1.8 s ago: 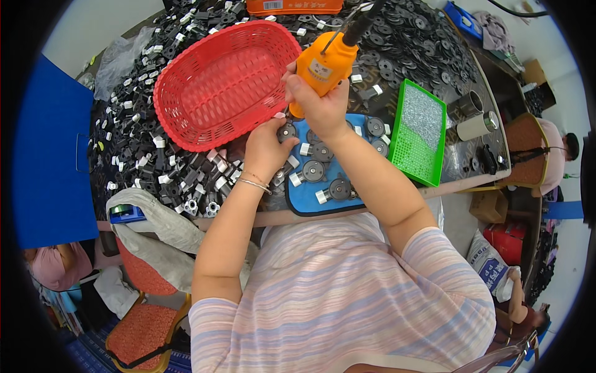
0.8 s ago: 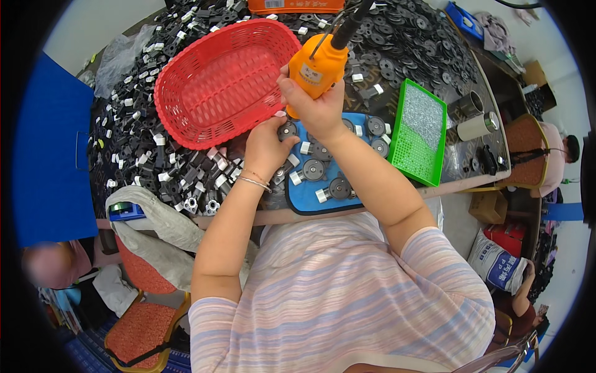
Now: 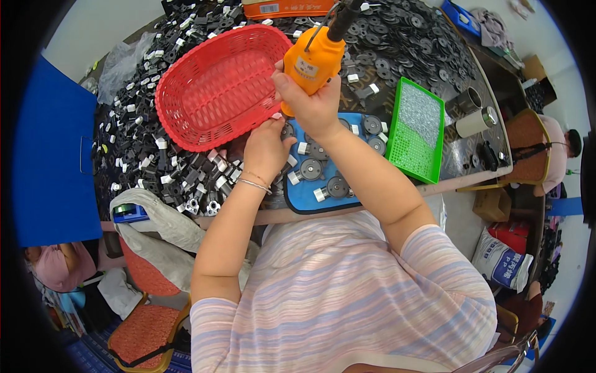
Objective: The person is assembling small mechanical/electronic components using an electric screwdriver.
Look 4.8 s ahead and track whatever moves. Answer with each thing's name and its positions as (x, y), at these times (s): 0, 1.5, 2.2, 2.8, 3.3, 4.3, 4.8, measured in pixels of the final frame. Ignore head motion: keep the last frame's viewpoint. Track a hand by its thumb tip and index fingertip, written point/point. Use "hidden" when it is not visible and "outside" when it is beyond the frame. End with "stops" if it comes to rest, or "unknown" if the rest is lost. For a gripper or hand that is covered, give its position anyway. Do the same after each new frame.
orange electric screwdriver: (312, 62) (291, 72) (436, 101) (465, 131) (466, 136) (457, 136) (455, 135)
dark grey wheel assembly with white tab: (286, 131) (284, 133) (305, 123) (327, 112) stops
dark grey wheel assembly with white tab: (312, 136) (312, 136) (312, 136) (312, 136) (308, 136) (279, 148) (279, 148)
left hand: (293, 142)/(282, 122) (293, 142)/(282, 125) (305, 136)/(301, 110) (303, 128)/(304, 108) (307, 142)/(302, 129) (283, 191)/(265, 163) (283, 183)/(263, 169)
right hand: (274, 77)/(280, 63) (261, 96)/(265, 78) (414, 98)/(416, 79) (456, 131)/(456, 111) (461, 138)/(457, 114) (458, 139)/(450, 113) (455, 139)/(445, 112)

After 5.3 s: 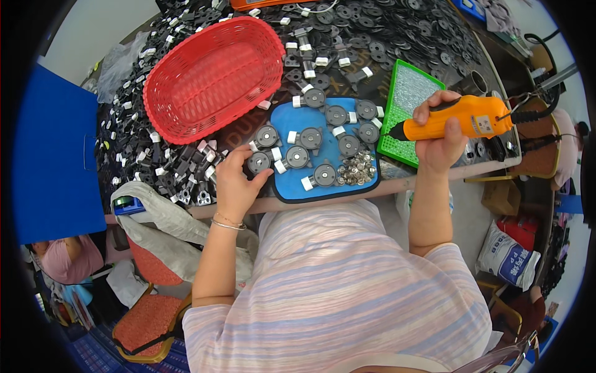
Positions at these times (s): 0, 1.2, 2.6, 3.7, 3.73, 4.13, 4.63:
orange electric screwdriver: (454, 119) (461, 126) (461, 126) (467, 130) (460, 131) (341, 141) (309, 140)
dark grey wheel assembly with white tab: (259, 163) (254, 157) (281, 178) (290, 176) (288, 176) (297, 174) (298, 174)
left hand: (268, 172)/(250, 155) (259, 171)/(247, 148) (290, 191)/(279, 169) (295, 190)/(281, 168) (296, 189)/(282, 168) (301, 188)/(288, 166) (301, 187)/(288, 167)
right hand: (454, 123)/(445, 95) (463, 129)/(456, 101) (443, 118)/(446, 104) (465, 128)/(454, 105) (464, 135)/(447, 107) (297, 172)/(294, 136) (272, 176)/(268, 147)

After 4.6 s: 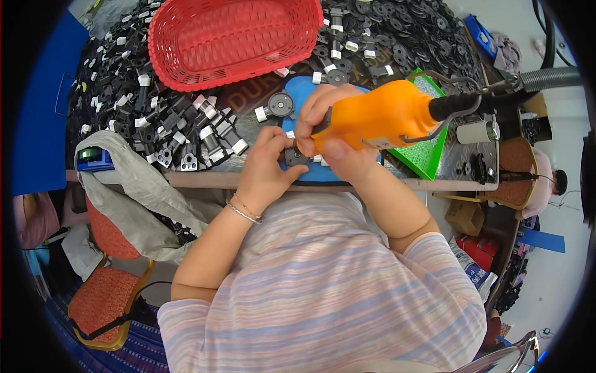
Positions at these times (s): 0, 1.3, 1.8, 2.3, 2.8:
orange electric screwdriver: (374, 118) (468, 124) (469, 118) (483, 154) (468, 144)
dark grey wheel assembly with white tab: (296, 155) (284, 151) (304, 185) (316, 165) (324, 161)
left hand: (301, 168)/(293, 145) (296, 165)/(283, 134) (303, 201)/(312, 169) (311, 178)/(325, 152) (323, 181)/(321, 146)
right hand: (326, 147)/(311, 113) (454, 116)/(461, 101) (453, 108)/(459, 93) (474, 152)/(474, 130) (454, 145)/(451, 121)

